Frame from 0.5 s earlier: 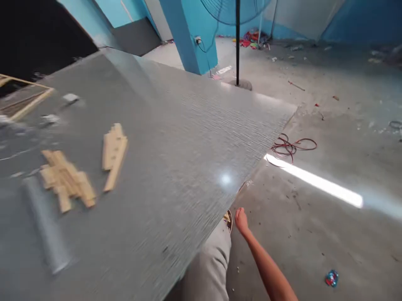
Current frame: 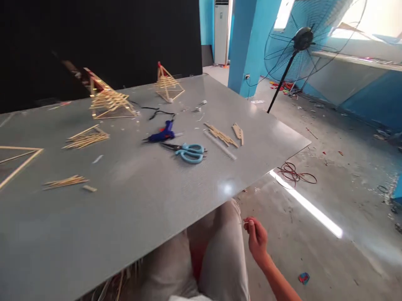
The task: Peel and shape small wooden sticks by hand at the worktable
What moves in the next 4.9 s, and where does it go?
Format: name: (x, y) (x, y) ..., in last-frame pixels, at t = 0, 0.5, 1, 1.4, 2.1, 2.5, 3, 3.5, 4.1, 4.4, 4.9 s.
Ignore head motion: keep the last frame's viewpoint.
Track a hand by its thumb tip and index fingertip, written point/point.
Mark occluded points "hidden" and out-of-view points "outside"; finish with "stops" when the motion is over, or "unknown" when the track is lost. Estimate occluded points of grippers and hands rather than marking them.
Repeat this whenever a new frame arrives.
short wooden stick: (244, 222) (105, 288) (61, 268) (67, 267) (62, 265) (57, 266) (68, 261) (72, 269) (75, 270) (77, 271) (80, 272)
right hand: (249, 224)/(242, 225) (115, 267)/(100, 272) (59, 267)/(77, 264) (70, 267)/(79, 263) (69, 256)/(79, 264) (49, 269)/(77, 268) (70, 265)/(89, 267) (81, 266)/(85, 279) outside (60, 300)/outside (86, 277)/(89, 281)

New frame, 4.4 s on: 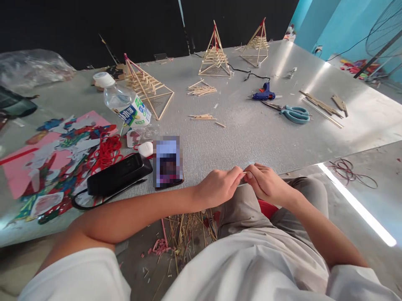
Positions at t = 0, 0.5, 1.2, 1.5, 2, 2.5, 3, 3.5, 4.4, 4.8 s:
short wooden stick: (241, 167) (242, 169) (238, 160) (236, 163) hidden hidden hidden hidden hidden (230, 159)
left hand: (243, 176)/(239, 181) (239, 173)/(238, 178) (239, 164)/(234, 176) (235, 167)/(228, 180) (242, 171)/(228, 183) (242, 166)/(225, 180) (239, 170)/(236, 186) (242, 174)/(232, 186) (222, 150)/(214, 166) (234, 156)/(221, 172)
right hand: (247, 176)/(248, 183) (246, 172)/(244, 176) (238, 163)/(236, 158) (231, 146)/(223, 142) (176, 168)/(170, 167) (175, 164)/(170, 155) (176, 162)/(173, 159) (181, 149)/(176, 154) (216, 131)/(209, 143) (227, 165)/(227, 164)

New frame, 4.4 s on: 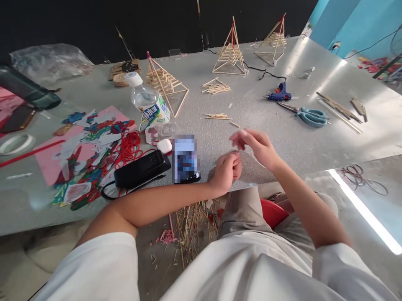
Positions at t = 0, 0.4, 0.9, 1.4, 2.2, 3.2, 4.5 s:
short wooden stick: hidden (248, 161) (249, 162) hidden hidden hidden (256, 163)
left hand: (240, 151)/(230, 166) (252, 159)/(237, 172) (254, 157)/(238, 172) (257, 160)/(240, 176) (258, 158)/(251, 171) (257, 151)/(249, 165) (256, 159)/(258, 168)
right hand: (238, 133)/(227, 144) (246, 166)/(244, 165) (250, 165)/(248, 166) (249, 171)/(247, 171) (247, 184)/(246, 184) (254, 176)/(252, 177) (257, 163)/(255, 167)

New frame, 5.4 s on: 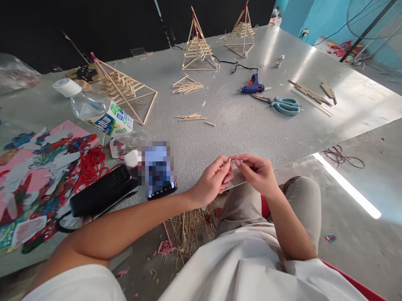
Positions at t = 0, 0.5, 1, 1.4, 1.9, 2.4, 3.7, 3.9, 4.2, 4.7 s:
left hand: (237, 162)/(230, 172) (237, 164)/(233, 171) (233, 165)/(230, 175) (235, 164)/(232, 170) (235, 165)/(229, 174) (234, 162)/(229, 172) (236, 164)/(231, 175) (235, 162)/(226, 176) (234, 162)/(225, 175) (224, 150)/(222, 162)
right hand: (235, 161)/(228, 162) (235, 161)/(228, 162) (234, 170)/(228, 163) (234, 163)/(226, 160) (234, 168)/(226, 163) (233, 164)/(225, 161) (235, 162)/(225, 160) (234, 163)/(224, 160) (233, 167)/(223, 160) (223, 173)/(223, 174)

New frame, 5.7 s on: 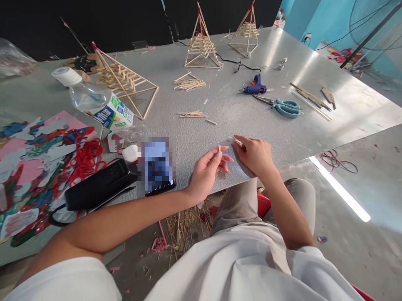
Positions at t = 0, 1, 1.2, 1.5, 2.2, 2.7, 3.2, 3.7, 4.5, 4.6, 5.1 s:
short wooden stick: (219, 149) (224, 153) (223, 154) (225, 155) (224, 158) (225, 157) (223, 157) (226, 158) (225, 160) (224, 162) (231, 157)
left hand: (225, 151)/(228, 150) (233, 156)/(232, 163) (233, 156)/(231, 162) (234, 157)/(230, 164) (231, 157)/(226, 168) (233, 160)/(231, 164) (231, 157)/(226, 169) (231, 161)/(231, 166) (228, 156)/(227, 169) (228, 158)/(230, 168) (237, 159)/(237, 166)
right hand: (236, 142)/(234, 139) (228, 154)/(223, 154) (228, 153)/(224, 154) (228, 152)/(226, 155) (229, 155)/(221, 159) (230, 153)/(221, 157) (230, 157)/(221, 161) (232, 153)/(222, 159) (231, 155)/(223, 162) (231, 155)/(222, 162) (230, 155)/(226, 159)

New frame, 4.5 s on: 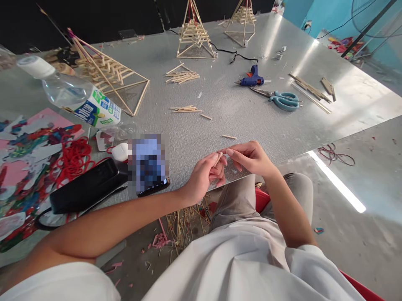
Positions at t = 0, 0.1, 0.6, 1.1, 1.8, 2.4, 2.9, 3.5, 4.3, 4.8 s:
short wooden stick: (220, 156) (219, 159) (226, 153) (226, 151) (227, 153) (228, 155) (227, 159) (228, 156) (234, 167) (234, 168)
left hand: (223, 152)/(223, 167) (223, 154)/(226, 165) (232, 156)/(233, 163) (232, 157)/(234, 163) (234, 159)/(239, 169) (236, 163)/(240, 172) (236, 162)/(238, 171) (230, 158)/(235, 163) (235, 171)/(226, 186) (238, 171)/(232, 186)
right hand: (226, 152)/(218, 159) (226, 151)/(218, 159) (225, 152)/(221, 156) (228, 151)/(222, 154) (228, 151)/(224, 158) (229, 156)/(223, 161) (228, 151)/(225, 150) (230, 155)/(227, 154) (238, 168)/(238, 172) (235, 168)/(242, 174)

